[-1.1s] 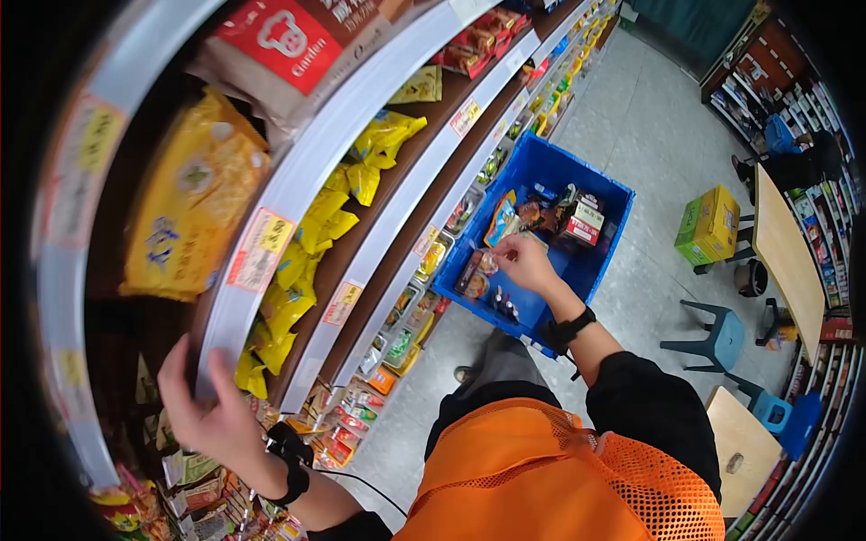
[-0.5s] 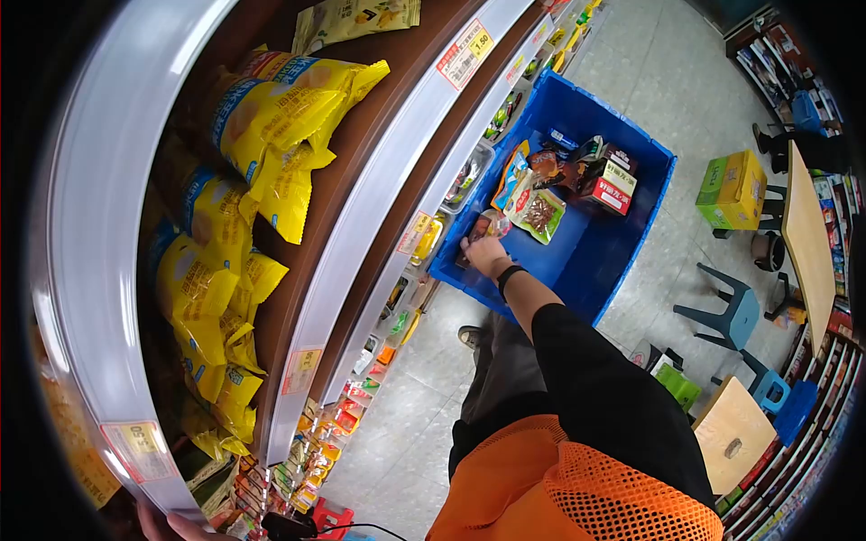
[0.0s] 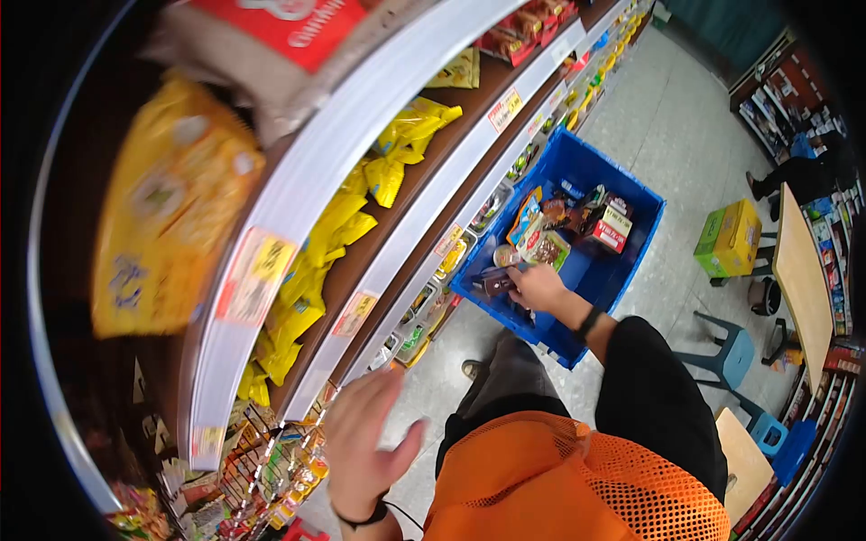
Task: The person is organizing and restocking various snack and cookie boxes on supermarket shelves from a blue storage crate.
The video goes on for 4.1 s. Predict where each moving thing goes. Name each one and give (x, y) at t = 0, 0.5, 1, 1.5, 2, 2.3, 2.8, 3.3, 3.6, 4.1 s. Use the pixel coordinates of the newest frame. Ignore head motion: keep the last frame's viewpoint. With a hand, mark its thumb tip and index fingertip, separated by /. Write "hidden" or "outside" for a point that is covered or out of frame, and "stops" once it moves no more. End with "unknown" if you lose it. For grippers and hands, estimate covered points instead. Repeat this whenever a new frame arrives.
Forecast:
dark brown chocolate crisp box: (494, 281) (426, 471) (325, 536) outside outside outside (175, 512) (147, 487) (135, 480) (135, 480)
left hand: (418, 423)/(387, 378) (414, 483)/(394, 460) (298, 518)/(304, 512) (260, 531)/(295, 500) outside/(261, 507) (259, 540)/(243, 506) (211, 503)/(178, 491) (174, 468)/(142, 462) (163, 462)/(137, 444) (205, 471)/(168, 467)
right hand: (511, 290)/(511, 275) (453, 482)/(440, 455) (349, 508)/(330, 468) outside (322, 499)/(303, 484) (312, 505)/(289, 481) (210, 458)/(189, 436) (182, 425)/(146, 395) (178, 427)/(132, 395) (221, 448)/(179, 447)

